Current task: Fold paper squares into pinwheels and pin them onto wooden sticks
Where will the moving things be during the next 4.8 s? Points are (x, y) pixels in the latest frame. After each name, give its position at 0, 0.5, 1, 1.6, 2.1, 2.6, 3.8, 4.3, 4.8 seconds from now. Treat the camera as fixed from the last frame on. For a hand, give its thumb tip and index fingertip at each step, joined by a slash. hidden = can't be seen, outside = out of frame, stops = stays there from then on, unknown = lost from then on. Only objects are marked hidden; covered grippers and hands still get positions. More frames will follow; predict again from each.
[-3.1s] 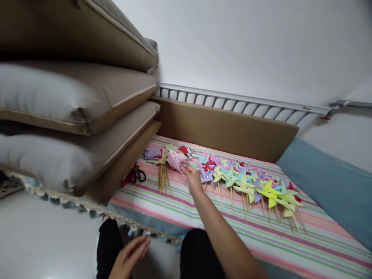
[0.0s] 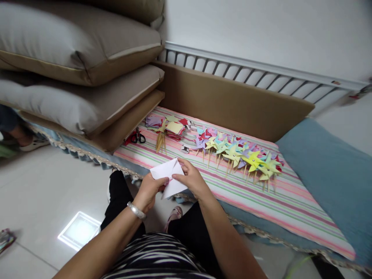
pink paper pinwheel sheet: (170, 177) (173, 177) (167, 173) (168, 175) (172, 178) (171, 179) (176, 191) (174, 178) (169, 179)
left hand: (171, 177)/(168, 169) (175, 179)/(174, 177) (167, 174)/(166, 174) (169, 176)/(168, 176) (174, 182)/(173, 182) (175, 183)/(174, 184) (174, 194)/(173, 194) (175, 180)/(174, 179) (169, 177)/(166, 178)
right hand: (173, 175)/(176, 159) (174, 176)/(177, 162) (185, 186)/(180, 176) (185, 190)/(178, 188) (177, 182)/(175, 184) (176, 183)/(175, 183) (176, 191)/(172, 175) (176, 176)/(179, 168) (183, 183)/(185, 168)

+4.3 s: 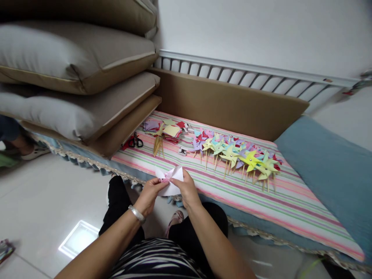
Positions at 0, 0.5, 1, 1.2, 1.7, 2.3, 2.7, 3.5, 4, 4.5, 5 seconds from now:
pink paper pinwheel sheet: (169, 181) (164, 182) (164, 181) (166, 183) (166, 183) (166, 186) (165, 186) (168, 189) (171, 183) (167, 180) (161, 176)
left hand: (170, 182)/(169, 181) (164, 180)/(162, 181) (164, 180)/(161, 182) (166, 184)/(163, 184) (167, 184)/(164, 185) (169, 186)/(168, 188) (169, 187)/(167, 189) (168, 191)/(166, 192) (167, 180)/(165, 172) (168, 179)/(167, 179) (161, 176)/(160, 176)
right hand: (171, 178)/(174, 170) (178, 185)/(179, 170) (174, 193)/(170, 193) (172, 191)/(171, 192) (175, 189)/(173, 191) (170, 188)/(169, 190) (171, 188)/(169, 189) (171, 188)/(168, 174) (171, 181)/(172, 171) (167, 176)/(171, 169) (169, 193)/(166, 182)

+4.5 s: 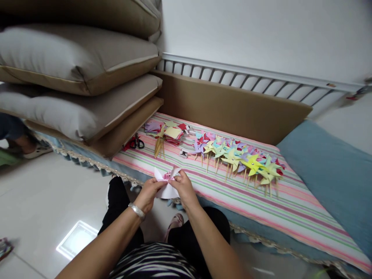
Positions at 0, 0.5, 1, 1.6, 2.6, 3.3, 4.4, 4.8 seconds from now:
pink paper pinwheel sheet: (168, 182) (162, 178) (159, 181) (162, 183) (161, 184) (162, 184) (166, 187) (166, 187)
left hand: (169, 181)/(168, 181) (162, 178)/(161, 178) (161, 180)/(159, 180) (163, 181)/(160, 182) (162, 183)/(161, 181) (163, 183)/(162, 182) (166, 188)/(166, 186) (168, 190)/(168, 188)
right hand: (168, 178)/(171, 171) (170, 196)/(167, 184) (174, 193)/(168, 189) (175, 192)/(170, 187) (174, 192)/(169, 188) (173, 196)/(167, 191) (170, 190)/(168, 191) (170, 191)/(169, 191)

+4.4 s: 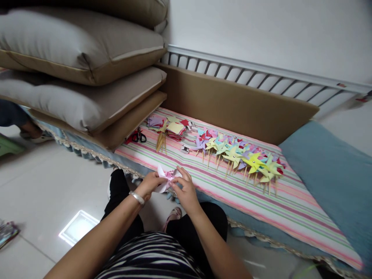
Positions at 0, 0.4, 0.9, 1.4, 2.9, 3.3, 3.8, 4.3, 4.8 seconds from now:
pink paper pinwheel sheet: (167, 179) (168, 180) (167, 180) (167, 180) (170, 182) (173, 165) (176, 143) (173, 142) (172, 141)
left hand: (168, 180)/(168, 179) (169, 182)/(169, 180) (171, 181)/(169, 180) (171, 183)/(170, 182) (170, 181)/(170, 181) (175, 165)/(173, 166) (178, 142)/(177, 144) (176, 141)/(175, 142) (175, 140)/(174, 141)
right hand: (172, 183)/(170, 183) (172, 183)/(171, 184) (171, 182)/(170, 183) (173, 183)/(171, 183) (172, 181)/(173, 182) (174, 164)/(176, 168) (177, 143)/(177, 146) (175, 142)/(176, 144) (176, 141)/(175, 140)

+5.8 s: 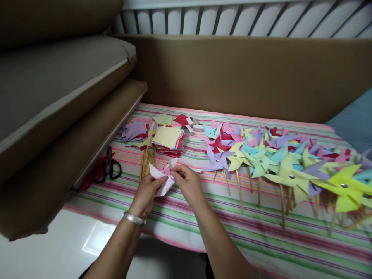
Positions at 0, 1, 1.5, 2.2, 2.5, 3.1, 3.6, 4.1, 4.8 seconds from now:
right hand: (172, 171)/(170, 172) (171, 174)/(172, 177) (172, 175)/(172, 178) (171, 173)/(174, 169) (174, 170)/(175, 167) (167, 180)/(167, 181) (168, 175)/(169, 178) (170, 174)/(171, 177) (168, 177)/(171, 165)

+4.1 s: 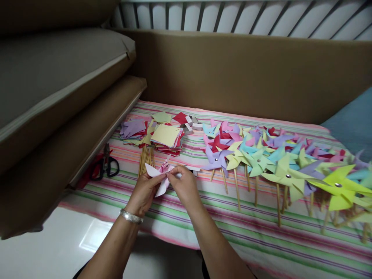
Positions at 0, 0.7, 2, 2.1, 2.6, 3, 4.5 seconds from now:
pink paper pinwheel sheet: (162, 175) (162, 175) (147, 171) stops
left hand: (169, 173)/(167, 169) (166, 175)/(165, 171) (150, 172)/(149, 171) (150, 171)/(149, 171) (146, 170)/(144, 172) (146, 170)/(143, 172) (147, 171)/(146, 171)
right hand: (169, 172)/(169, 175) (166, 175)/(169, 163) (191, 172)/(189, 173) (191, 172)/(189, 173) (192, 171)/(190, 172) (191, 172)/(190, 174) (172, 181)/(169, 182)

